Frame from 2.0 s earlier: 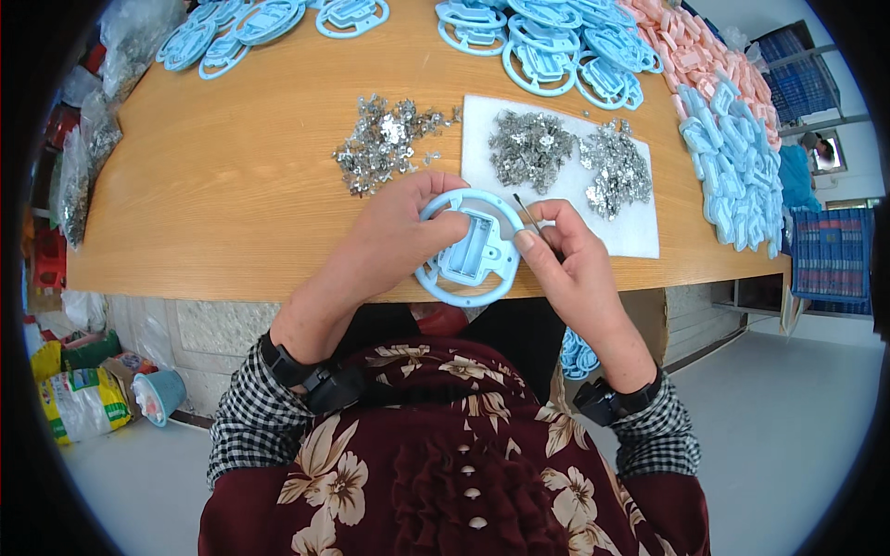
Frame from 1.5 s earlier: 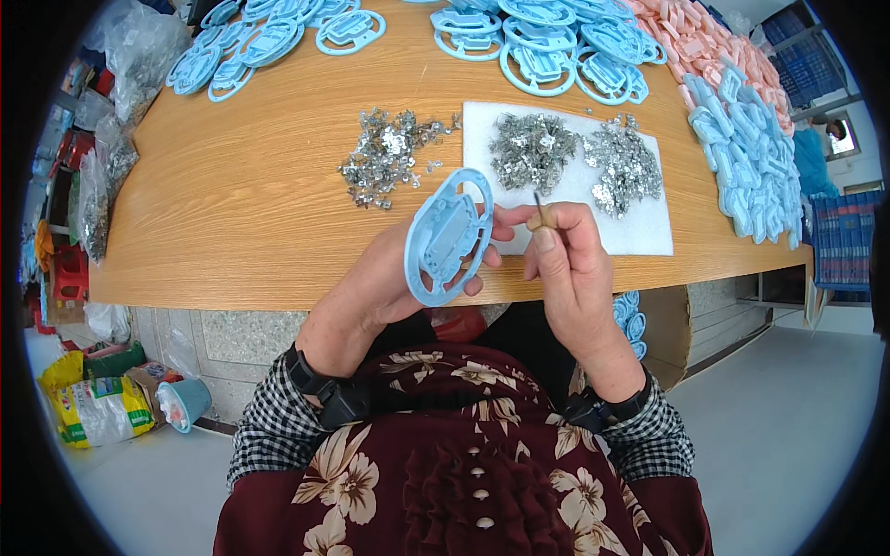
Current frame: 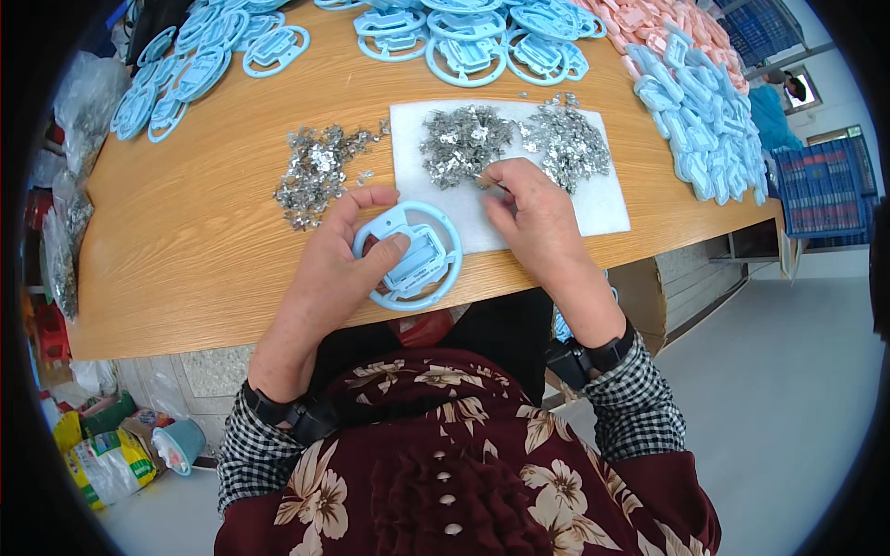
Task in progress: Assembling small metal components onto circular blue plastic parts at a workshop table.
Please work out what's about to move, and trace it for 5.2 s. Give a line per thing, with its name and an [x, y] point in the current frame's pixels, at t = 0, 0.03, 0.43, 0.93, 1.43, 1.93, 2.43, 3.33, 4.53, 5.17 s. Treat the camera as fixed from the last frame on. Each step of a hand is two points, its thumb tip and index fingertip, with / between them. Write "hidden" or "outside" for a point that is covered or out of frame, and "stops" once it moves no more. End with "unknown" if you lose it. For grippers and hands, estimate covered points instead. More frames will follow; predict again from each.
light blue circular plastic part: [409, 256] [408, 254] [406, 246] [406, 247] [409, 233] [410, 238] [414, 238] [414, 258] [415, 242] [425, 257]
thin metal hand tool: hidden hidden [544, 169] [474, 188] [492, 192] [486, 208] [479, 224] [455, 188] [458, 216] [479, 200]
small metal spring contact: hidden hidden [497, 193] [428, 211] [444, 211] [429, 211] [426, 209] [419, 206] hidden hidden
left hand: [405, 239]/[395, 205] [404, 240]/[395, 205] [403, 230]/[404, 210] [403, 220]/[410, 210] [406, 231]/[405, 194] [410, 227]/[405, 194] [409, 224]/[410, 195] [418, 223]/[425, 220] [401, 209]/[411, 187] [418, 239]/[418, 191]
right hand: [493, 194]/[492, 178] [489, 190]/[488, 175] [508, 192]/[517, 181] [439, 216]/[443, 199] [453, 219]/[454, 194] [443, 220]/[436, 202] [448, 228]/[448, 203] [428, 208]/[434, 202] [460, 224]/[452, 201] [451, 215]/[438, 225]

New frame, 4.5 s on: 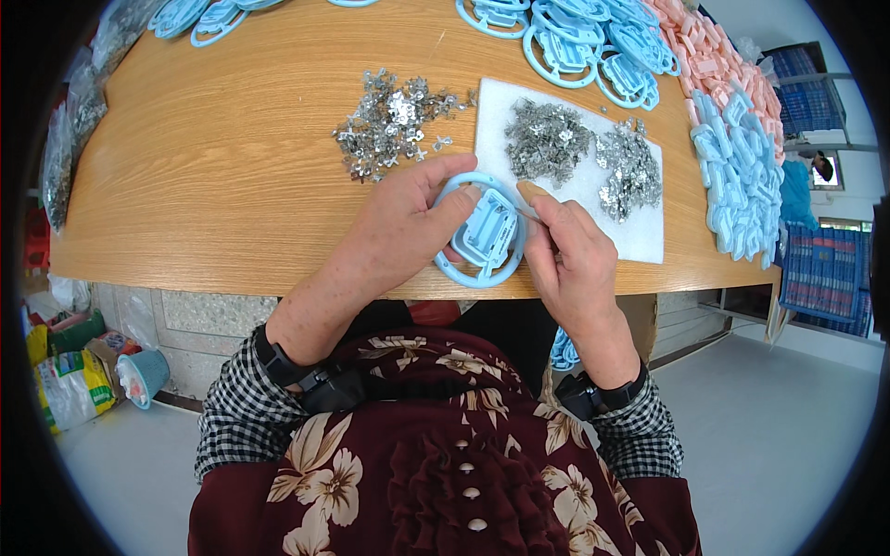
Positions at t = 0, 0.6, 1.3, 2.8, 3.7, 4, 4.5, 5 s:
light blue circular plastic part: [480, 231] [490, 249] [438, 228] [448, 236] [442, 234] [444, 237] [483, 246] [471, 231]
thin metal hand tool: [533, 217] [558, 208] hidden [598, 189] [615, 202] [620, 205] [570, 201] [592, 184]
small flat metal contact: hidden hidden hidden hidden [596, 194] [593, 198] [519, 187] hidden
left hand: [481, 194]/[485, 173] [491, 230]/[500, 180] [442, 180]/[489, 211] [424, 194]/[448, 171] [416, 187]/[440, 167] [429, 187]/[458, 183] [505, 181]/[509, 196] [464, 167]/[483, 176]
right hand: [531, 225]/[532, 201] [529, 215]/[507, 220] [477, 215]/[490, 195] [572, 198]/[573, 191] [606, 208]/[606, 210] [596, 206]/[600, 203] [532, 196]/[538, 184] [564, 185]/[562, 172]

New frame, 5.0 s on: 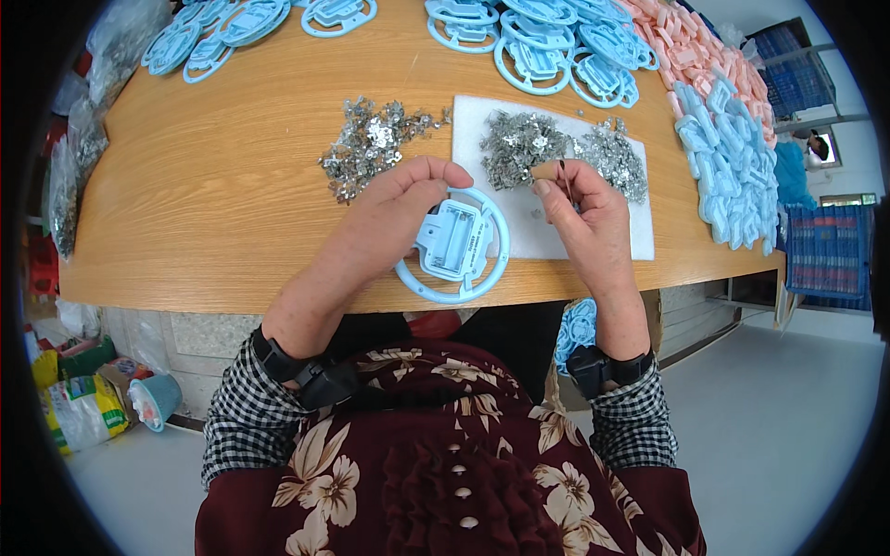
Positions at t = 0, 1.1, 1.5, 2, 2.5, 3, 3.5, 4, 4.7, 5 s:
light blue circular plastic part: [452, 243] [372, 244] [368, 249] [387, 288] [432, 293] [437, 298] [443, 267] stops
thin metal hand tool: [567, 186] [440, 229] [471, 239] [517, 254] [523, 235] [549, 219] [536, 233] [464, 226] [486, 243] [494, 237]
left hand: [441, 183]/[460, 189] [346, 193]/[363, 185] [346, 189]/[363, 191] [389, 214]/[406, 224] [460, 229]/[462, 240] [461, 234]/[463, 250] [439, 209]/[461, 204] stops
right hand: [540, 190]/[538, 178] [445, 238]/[453, 231] [421, 304]/[435, 275] [467, 259]/[471, 246] [484, 237]/[488, 200] [503, 228]/[507, 222] [493, 234]/[499, 231] [472, 241]/[485, 237] [505, 258]/[490, 235] [509, 265]/[488, 238]

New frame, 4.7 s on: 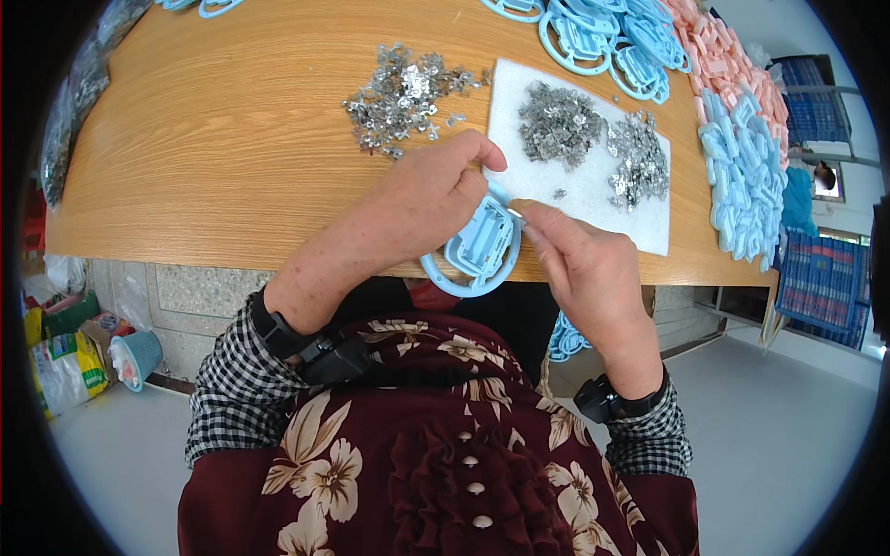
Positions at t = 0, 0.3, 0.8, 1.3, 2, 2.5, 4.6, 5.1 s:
light blue circular plastic part: [473, 239] [471, 238] [464, 237] [499, 239] [500, 197] [497, 209] hidden hidden
thin metal hand tool: [517, 215] [550, 220] [625, 233] [727, 258] [819, 288] [827, 305] hidden hidden
left hand: [471, 169]/[491, 166] [473, 168]/[490, 167] [468, 169]/[489, 164] [495, 176]/[522, 162] [531, 179]/[552, 180] [526, 196]/[563, 207] unknown
right hand: [535, 233]/[523, 207] [538, 242]/[520, 210] [537, 243]/[529, 232] [558, 213]/[531, 207] [549, 198]/[561, 167] [566, 204]/[548, 183] unknown

